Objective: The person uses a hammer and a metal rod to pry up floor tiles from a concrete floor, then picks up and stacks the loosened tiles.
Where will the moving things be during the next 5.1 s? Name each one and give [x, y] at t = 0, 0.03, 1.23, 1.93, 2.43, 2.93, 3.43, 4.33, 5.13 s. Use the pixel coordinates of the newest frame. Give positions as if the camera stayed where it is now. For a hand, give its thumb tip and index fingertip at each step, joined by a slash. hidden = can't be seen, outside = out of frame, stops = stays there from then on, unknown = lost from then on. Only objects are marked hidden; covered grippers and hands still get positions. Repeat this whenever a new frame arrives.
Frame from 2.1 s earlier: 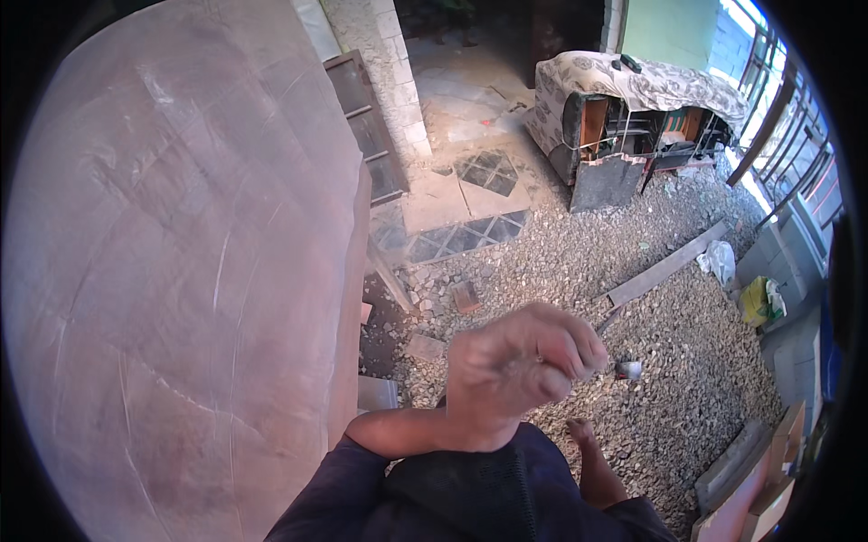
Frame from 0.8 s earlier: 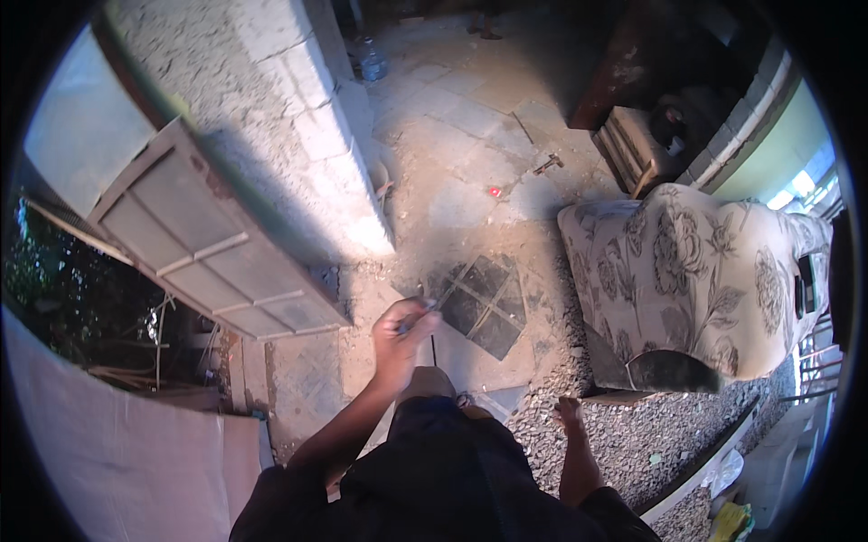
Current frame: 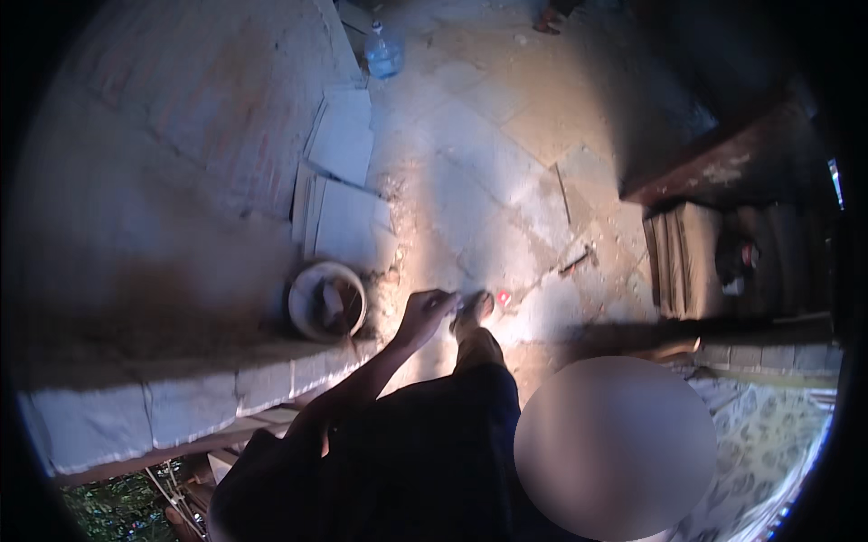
ball-peen hammer: [578, 262] [578, 262] [578, 262] [590, 263] [592, 256] [588, 225] [589, 221] [578, 206] [578, 206]
long metal rod: [563, 194] [563, 194] [563, 194] [569, 196] [573, 201] [573, 200] [573, 198] [574, 108] [502, 68]
cigarette: [453, 297] [457, 279] [543, 102] hidden hidden hidden hidden hidden hidden
left hand: [457, 295]/[459, 303] [463, 286]/[463, 292] [547, 102]/[544, 106] [573, 211]/[582, 209] [580, 214]/[582, 214] [580, 212]/[581, 213] [579, 210]/[581, 210] [582, 89]/[583, 95] [513, 55]/[516, 60]
right hand: [510, 446]/[510, 454] [520, 430]/[520, 439] [550, 256]/[543, 264] [574, 267]/[580, 281] [580, 262]/[576, 268] [581, 234]/[574, 231] [581, 233]/[573, 231] [565, 186]/[571, 192] [548, 154]/[544, 159]

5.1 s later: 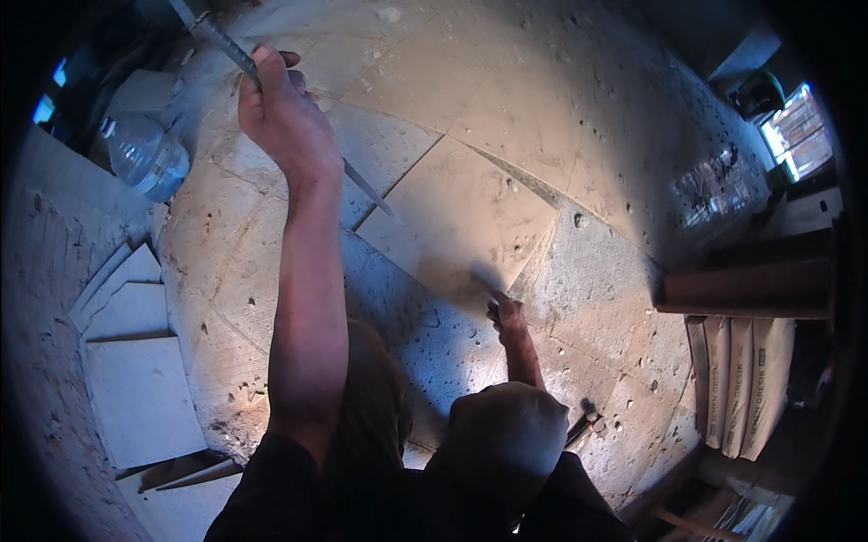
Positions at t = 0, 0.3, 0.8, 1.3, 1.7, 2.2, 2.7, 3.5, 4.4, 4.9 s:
long metal rod: [292, 115] [238, 118] [196, 163] [256, 144] [322, 176] [341, 253] [353, 257] [312, 228] outside outside
square beige floor tile: [458, 224] [475, 217] [448, 219] [462, 224] [465, 224] [466, 229] [470, 238] [470, 195] [436, 327] [224, 362]
left hand: [268, 50]/[299, 63] [217, 69]/[252, 76] [158, 114]/[192, 109] [212, 83]/[236, 90] [332, 117]/[328, 121] [350, 232]/[347, 233] [362, 241]/[360, 240] [327, 196]/[326, 198] outside outside
right hand: [500, 286]/[493, 292] [504, 276]/[507, 270] [490, 265]/[497, 279] [494, 271]/[506, 289] [484, 272]/[494, 291] [490, 279]/[497, 296] [492, 293]/[492, 302] [525, 233]/[525, 230] [424, 325]/[439, 318] [167, 367]/[188, 359]

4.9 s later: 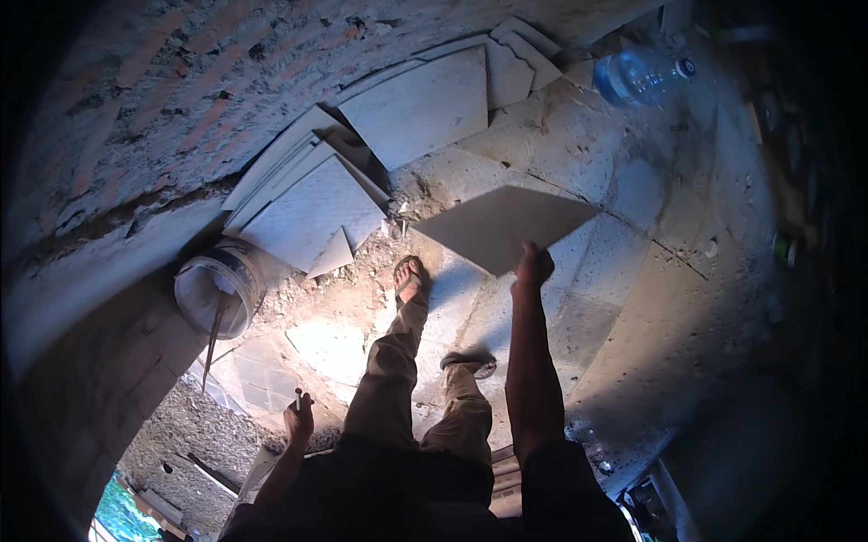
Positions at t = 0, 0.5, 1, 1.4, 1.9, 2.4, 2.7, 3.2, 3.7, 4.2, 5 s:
long metal rod: [298, 402] [319, 437] [321, 438] [311, 418] [294, 386] [355, 331] [519, 303] [620, 346] [615, 373] [596, 348] [569, 344]
square beige floor tile: [506, 228] [469, 142] [444, 115] [431, 105] [431, 105] [431, 105] [431, 105] [431, 105] hidden hidden hidden
left hand: [308, 397]/[311, 405] [328, 427]/[330, 440] [333, 426]/[339, 435] [323, 408]/[328, 416] [312, 380]/[312, 389] [379, 327]/[364, 331] [519, 307]/[522, 301] [607, 367]/[607, 354] [597, 392]/[601, 386] [581, 347]/[587, 345] [554, 341]/[556, 342]
right hand: [526, 239]/[527, 243] [446, 142]/[450, 152] [398, 111]/[409, 116] [434, 221]/[440, 228] [506, 368]/[505, 372] [450, 416]/[442, 419] [454, 416]/[448, 416] [426, 374]/[419, 368] [508, 369]/[505, 363] [493, 342]/[483, 340] [461, 392]/[455, 393]

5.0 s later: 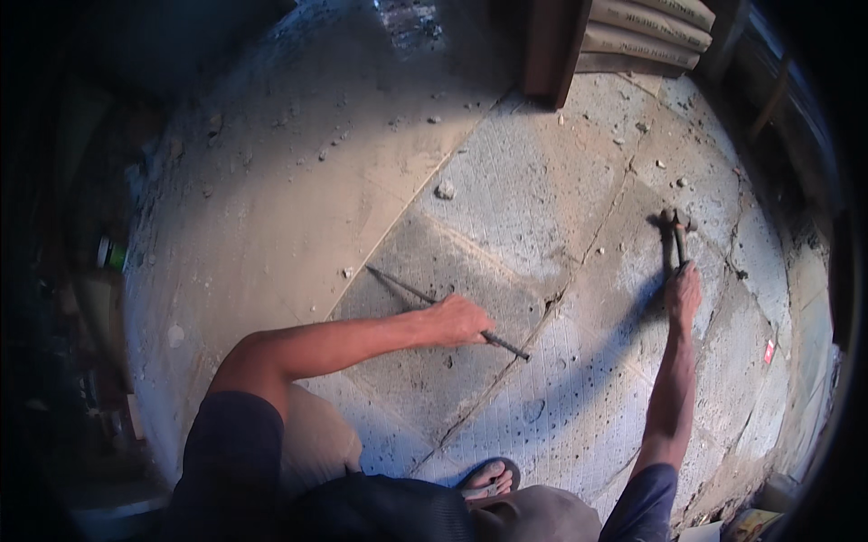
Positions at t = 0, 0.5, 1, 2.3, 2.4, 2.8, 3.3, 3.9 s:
ball-peen hammer: [679, 247] [600, 396] [534, 421] [558, 438] [531, 431] [606, 422] [586, 442] [537, 429]
long metal rod: [448, 312] [448, 308] [453, 305] [462, 296] [463, 299] [455, 294] [451, 293] [450, 299]
left hand: [483, 339]/[478, 329] [489, 338]/[486, 328] [494, 338]/[490, 329] [501, 331]/[498, 326] [499, 331]/[495, 325] [497, 326]/[494, 318] [490, 318]/[492, 315] [487, 322]/[481, 319]
right hand: [680, 269]/[686, 268] [584, 410]/[580, 427] [521, 430]/[518, 448] [543, 432]/[526, 449] [518, 431]/[506, 451] [552, 433]/[537, 452] [563, 430]/[561, 424] [530, 429]/[522, 446]

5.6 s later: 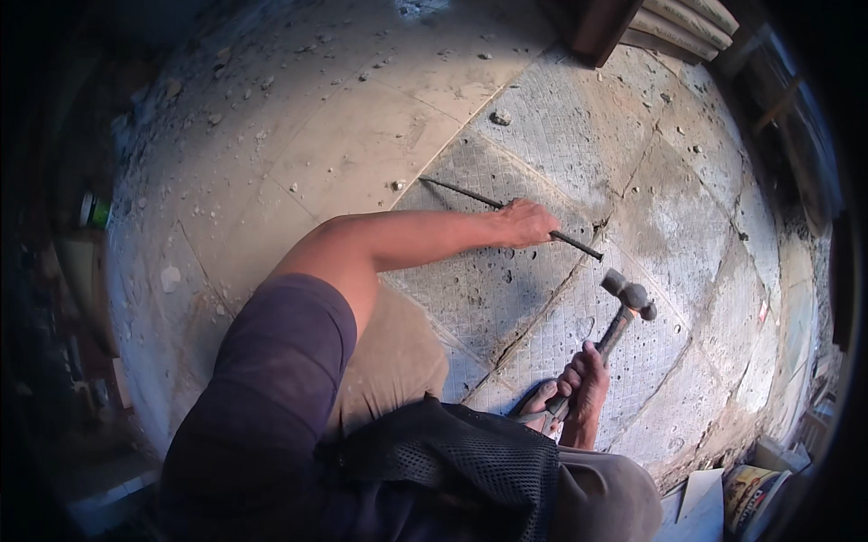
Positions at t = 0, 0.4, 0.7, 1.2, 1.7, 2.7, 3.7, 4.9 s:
ball-peen hammer: [613, 332] [626, 318] [658, 342] [632, 334] [612, 325] [643, 329] [664, 334] [682, 354]
left hand: [547, 236]/[539, 233] [548, 238]/[540, 233] [550, 243]/[537, 233] [552, 240]/[536, 231] [544, 239]/[532, 228] [541, 243]/[544, 226] [536, 247]/[548, 225] [536, 253]/[551, 223]
right hand: [592, 338]/[591, 352] [609, 328]/[603, 346] [639, 340]/[632, 353] [608, 343]/[606, 353] [585, 339]/[586, 349] [612, 330]/[605, 340] [636, 337]/[629, 357] [657, 342]/[647, 357]

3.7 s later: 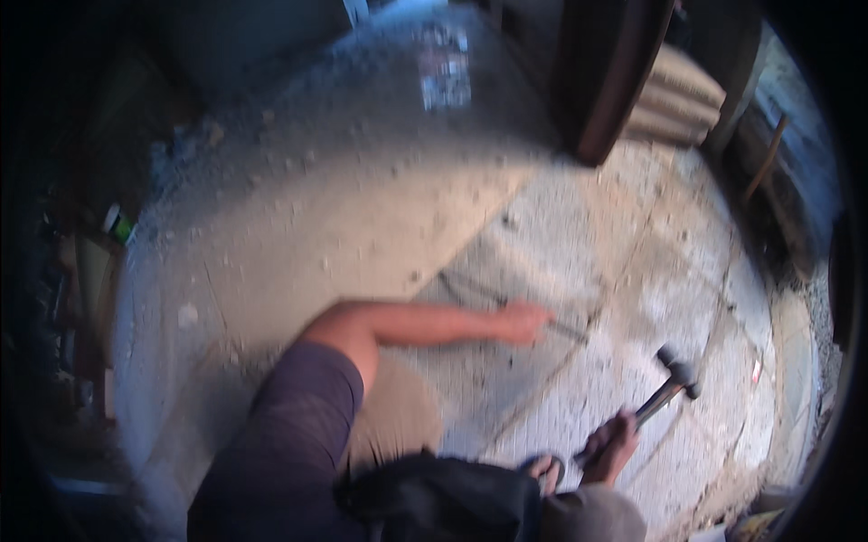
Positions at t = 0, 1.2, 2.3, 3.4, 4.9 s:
ball-peen hammer: [651, 405] [668, 420] [620, 395] [595, 384] [646, 423]
left hand: [539, 339]/[551, 320] [540, 345]/[554, 318] [536, 346]/[552, 314] [518, 353]/[549, 313] [517, 348]/[543, 308]
right hand: [625, 410]/[619, 428] [645, 412]/[635, 426] [583, 409]/[586, 419] [572, 408]/[571, 414] [623, 419]/[618, 425]

